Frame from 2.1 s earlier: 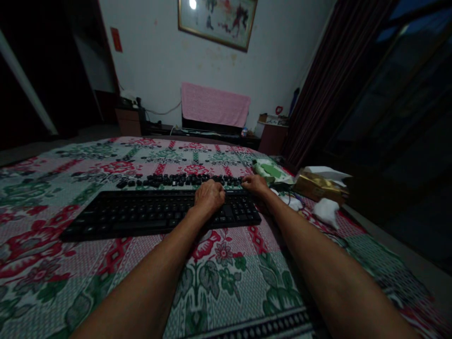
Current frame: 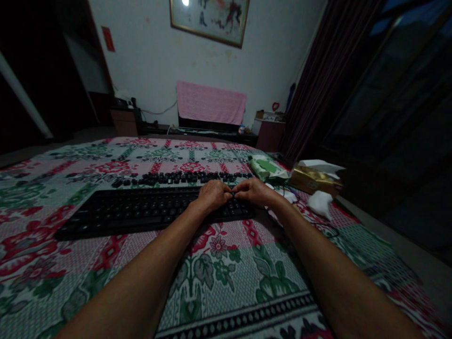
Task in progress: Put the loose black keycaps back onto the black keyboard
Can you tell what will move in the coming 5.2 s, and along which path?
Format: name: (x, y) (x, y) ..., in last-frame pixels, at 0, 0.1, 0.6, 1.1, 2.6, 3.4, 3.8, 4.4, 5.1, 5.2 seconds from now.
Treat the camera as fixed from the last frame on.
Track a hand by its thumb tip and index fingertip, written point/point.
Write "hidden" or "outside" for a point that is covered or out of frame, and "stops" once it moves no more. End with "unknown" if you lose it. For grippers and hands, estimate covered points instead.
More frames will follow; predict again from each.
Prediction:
left hand: (230, 195)/(233, 192) (231, 195)/(232, 193) (230, 195)/(230, 195) (232, 193)/(229, 195) (215, 185)/(215, 187) (224, 182)/(224, 180) (215, 177)/(218, 176) (216, 183)/(222, 179) (224, 183)/(225, 182) (224, 183)/(225, 181)
right hand: (237, 197)/(232, 195) (237, 196)/(232, 195) (238, 196)/(231, 196) (238, 197)/(231, 196) (233, 179)/(232, 176) (231, 181)/(230, 179) (234, 179)/(230, 177) (224, 184)/(218, 182) (228, 184)/(224, 181) (227, 187)/(225, 181)

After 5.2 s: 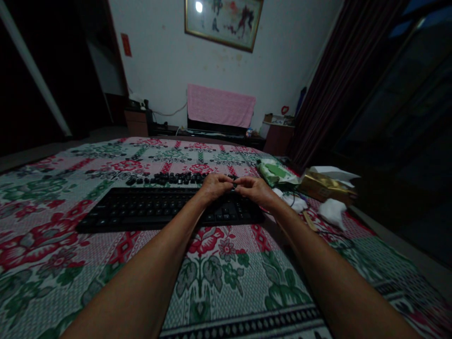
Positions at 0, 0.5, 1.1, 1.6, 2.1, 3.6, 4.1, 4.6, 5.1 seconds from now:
black keycap: (234, 185) (236, 192) (235, 201) (236, 201) hidden hidden hidden hidden hidden
left hand: (233, 186)/(234, 184) (236, 191)/(234, 194) (236, 197)/(233, 199) (236, 196)/(232, 197) (232, 192)/(231, 195) (228, 187)/(231, 184) (229, 189)/(233, 185) (229, 193)/(232, 190) (229, 193)/(230, 189)
right hand: (236, 190)/(234, 184) (240, 196)/(237, 192) (239, 202)/(235, 198) (239, 200)/(235, 199) (238, 194)/(236, 192) (237, 190)/(231, 185) (235, 191)/(229, 185) (235, 193)/(229, 188) (233, 194)/(231, 189)

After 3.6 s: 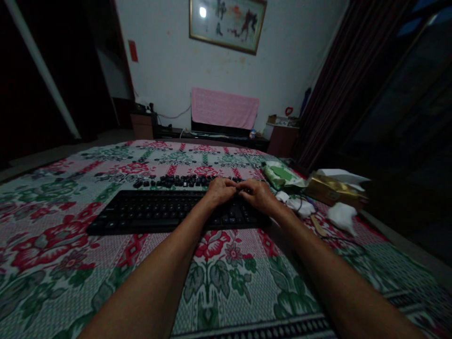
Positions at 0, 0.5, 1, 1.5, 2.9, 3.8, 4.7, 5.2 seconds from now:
black keycap: (238, 189) (236, 191) (236, 193) (235, 195) (235, 201) stops
left hand: (233, 191)/(236, 187) (235, 193)/(238, 189) (234, 196)/(238, 193) (234, 196)/(235, 192) (232, 200)/(232, 201) stops
right hand: (242, 193)/(236, 189) (241, 194)/(235, 188) (241, 196)/(234, 191) (239, 197)/(236, 193) (240, 203)/(234, 202) stops

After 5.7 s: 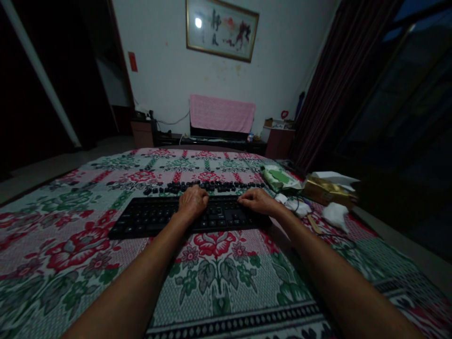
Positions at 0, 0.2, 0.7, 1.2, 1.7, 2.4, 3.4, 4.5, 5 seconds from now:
black keycap: hidden hidden hidden (235, 188) (235, 189) (231, 199) (229, 198) (236, 197) (232, 201)
left hand: (207, 196)/(207, 197) (208, 196)/(207, 197) (207, 196)/(206, 198) (207, 195)/(207, 197) (220, 189)/(222, 186) (230, 198)/(231, 197) (228, 195)/(229, 194) (225, 197)/(228, 195) (230, 204)/(232, 199)
right hand: (242, 200)/(239, 202) (240, 189)/(237, 187) (236, 189)/(235, 185) (235, 190)/(236, 190) (236, 192)/(234, 187) (236, 202)/(231, 197) (233, 202)/(231, 199) (241, 199)/(240, 196) (236, 203)/(234, 200)

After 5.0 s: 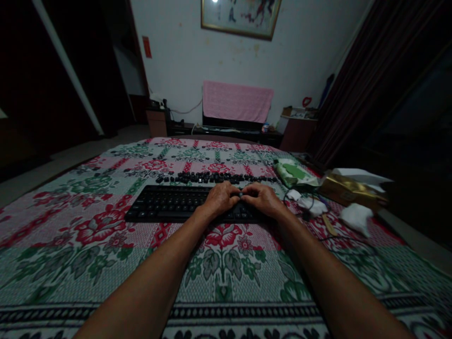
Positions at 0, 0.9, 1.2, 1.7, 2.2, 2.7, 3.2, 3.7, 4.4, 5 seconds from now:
black keycap: hidden hidden hidden hidden hidden hidden hidden (242, 179) (236, 187) (235, 191)
left hand: (238, 198)/(241, 192) (232, 196)/(238, 195) (233, 198)/(240, 196) (234, 200)/(240, 197) (234, 201)/(239, 199) (220, 189)/(222, 187) (220, 189)/(223, 188) (220, 189)/(223, 186) (234, 190)/(236, 185) (234, 190)/(234, 189)
right hand: (245, 197)/(243, 194) (245, 199)/(242, 198) (245, 200)/(242, 198) (244, 200)/(243, 200) (244, 199)/(243, 201) (245, 184)/(243, 182) (239, 182)/(238, 179) (241, 180)/(241, 179) (239, 191)/(236, 185) (241, 192)/(236, 187)

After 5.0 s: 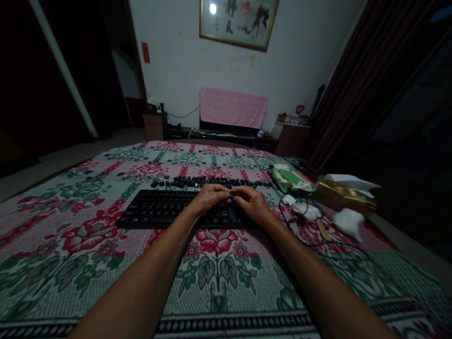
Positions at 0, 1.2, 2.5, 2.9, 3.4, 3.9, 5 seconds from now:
black keycap: (231, 196) (233, 196) (232, 203) (231, 206) hidden hidden hidden
left hand: (230, 195)/(230, 194) (233, 196)/(234, 190) (231, 202)/(230, 202) (232, 205)/(231, 205) (216, 190)/(217, 192) (215, 189)/(215, 191) (223, 190)/(225, 191)
right hand: (237, 198)/(232, 192) (240, 200)/(231, 198) (234, 205)/(232, 203) (235, 204)/(231, 205) (236, 189)/(232, 187) (231, 188)/(229, 183) (231, 199)/(229, 193)

